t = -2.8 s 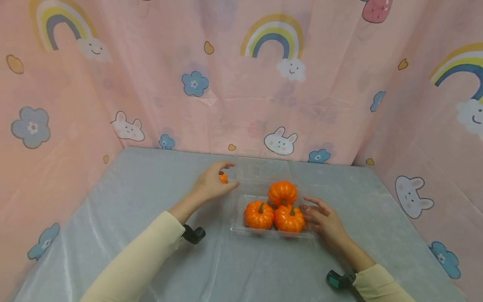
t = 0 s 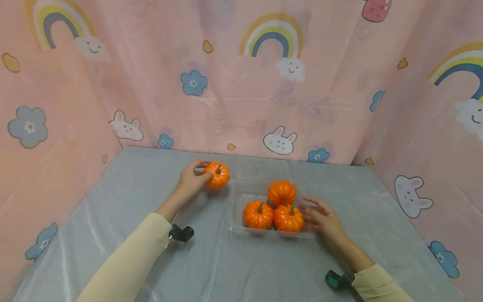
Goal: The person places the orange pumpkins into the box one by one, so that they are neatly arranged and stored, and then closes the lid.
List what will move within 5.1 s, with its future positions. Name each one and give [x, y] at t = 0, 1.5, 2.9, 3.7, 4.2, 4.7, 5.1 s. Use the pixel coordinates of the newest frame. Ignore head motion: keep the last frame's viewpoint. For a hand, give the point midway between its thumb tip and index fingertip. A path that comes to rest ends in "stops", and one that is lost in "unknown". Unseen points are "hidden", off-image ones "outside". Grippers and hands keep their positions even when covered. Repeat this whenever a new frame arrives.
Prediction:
small orange pumpkin: [217, 175] [250, 183] [253, 188] [253, 191] stops
left hand: [219, 168] [254, 178] [258, 187] [257, 185] [245, 170] stops

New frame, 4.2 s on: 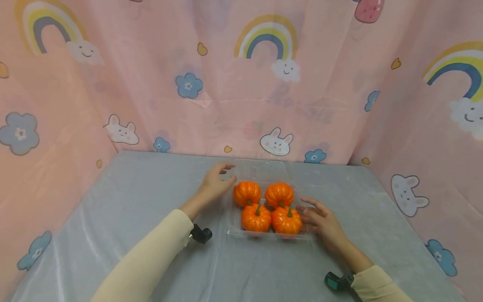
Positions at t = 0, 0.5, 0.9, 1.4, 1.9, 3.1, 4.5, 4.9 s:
clear plastic hinged box lid: [263, 172] [263, 172] [263, 172] [263, 172] [263, 168] [263, 153] [272, 167] [272, 179]
left hand: [242, 172] [238, 172] [239, 174] [240, 175] [239, 174] [238, 167] [234, 175] [235, 182]
right hand: [308, 204] [308, 204] [309, 204] [309, 204] [313, 211] stops

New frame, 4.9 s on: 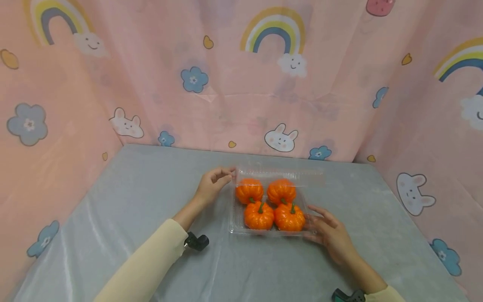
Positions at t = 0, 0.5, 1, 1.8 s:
clear plastic hinged box lid: [276, 174] [275, 187] [273, 198] [272, 204]
left hand: [239, 177] [239, 185] [240, 200] [241, 212]

